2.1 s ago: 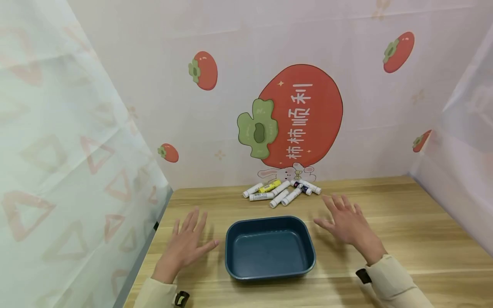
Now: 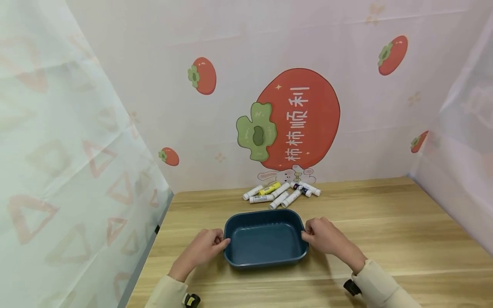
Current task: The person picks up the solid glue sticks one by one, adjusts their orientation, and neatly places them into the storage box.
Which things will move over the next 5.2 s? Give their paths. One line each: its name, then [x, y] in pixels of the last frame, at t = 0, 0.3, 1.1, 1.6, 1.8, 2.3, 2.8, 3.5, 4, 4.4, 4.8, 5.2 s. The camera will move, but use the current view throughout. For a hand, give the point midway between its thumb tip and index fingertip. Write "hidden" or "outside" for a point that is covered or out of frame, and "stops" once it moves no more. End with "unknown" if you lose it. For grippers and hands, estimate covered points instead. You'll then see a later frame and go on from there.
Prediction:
white glue stick: [310, 188] [310, 188] [310, 188] [310, 188] [310, 188] [306, 186] [306, 186] [304, 183] [295, 189] [286, 200] [275, 217] [265, 230]
right hand: [304, 238] [303, 236] [307, 201] [310, 193] [314, 193] [314, 194] [314, 193] [311, 193] [300, 199] [291, 211] [278, 227] [268, 242]

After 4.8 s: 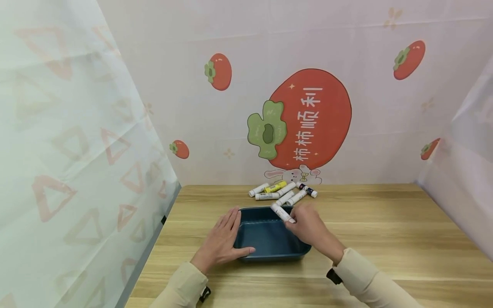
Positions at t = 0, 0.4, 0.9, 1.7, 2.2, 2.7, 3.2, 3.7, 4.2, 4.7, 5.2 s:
white glue stick: [283, 215] [272, 227] [267, 233] [241, 238] stops
right hand: [284, 225] [273, 239] [264, 243] [287, 210] [309, 198] [310, 192] [309, 195] [309, 194] [313, 191] [313, 188] [301, 199]

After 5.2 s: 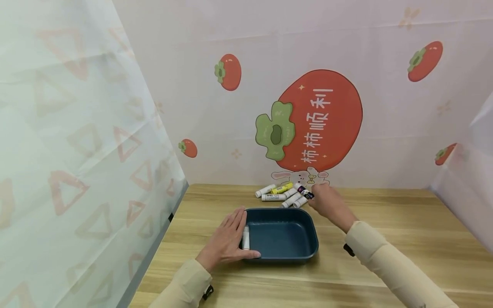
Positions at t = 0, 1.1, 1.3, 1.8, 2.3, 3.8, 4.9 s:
navy-label glue stick: [305, 192] [272, 232] [269, 233] [253, 238] stops
right hand: [308, 202] [270, 244] [266, 243] [272, 235] [297, 213] [302, 199] [308, 202]

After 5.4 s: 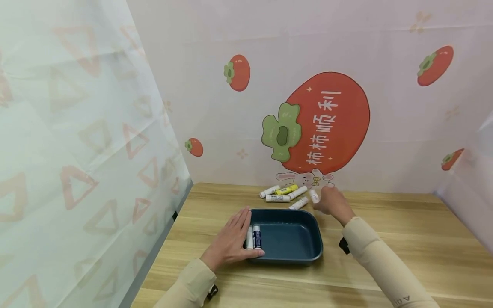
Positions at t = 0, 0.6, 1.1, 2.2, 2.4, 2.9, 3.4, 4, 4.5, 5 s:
white glue stick: [314, 197] [296, 219] [282, 232] [267, 241] stops
white glue stick: [299, 204] [299, 204] [299, 204] [299, 204] [299, 204] [299, 204] [299, 204] [306, 204] [311, 204] [316, 200]
right hand: [315, 207] [296, 227] [282, 240] [295, 220] [304, 214] [310, 210] [307, 212] [304, 210] [305, 210] [309, 200]

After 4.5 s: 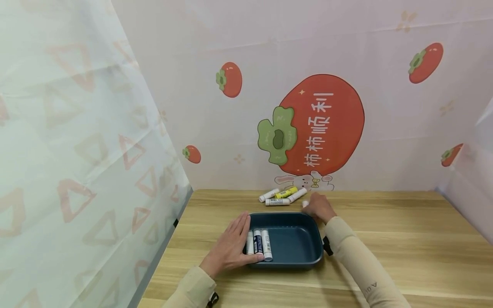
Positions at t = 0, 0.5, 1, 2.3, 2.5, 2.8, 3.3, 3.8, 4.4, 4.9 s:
white glue stick: [307, 206] [311, 201] [303, 209] [275, 245] stops
right hand: [304, 212] [308, 202] [299, 210] [270, 241] [273, 238] [279, 222] [280, 195] [273, 198] [280, 203] [280, 202]

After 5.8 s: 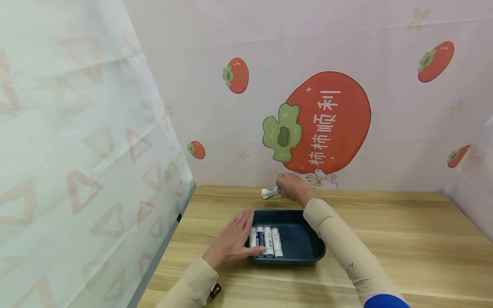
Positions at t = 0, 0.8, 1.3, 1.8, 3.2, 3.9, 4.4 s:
white glue stick: [273, 192] [265, 209] [263, 200] [267, 199] [288, 241] stops
left hand: [256, 230] [262, 208] [255, 204] [261, 202] [256, 236] stops
right hand: [277, 192] [272, 208] [272, 200] [265, 200] [284, 237] [291, 215] [293, 190]

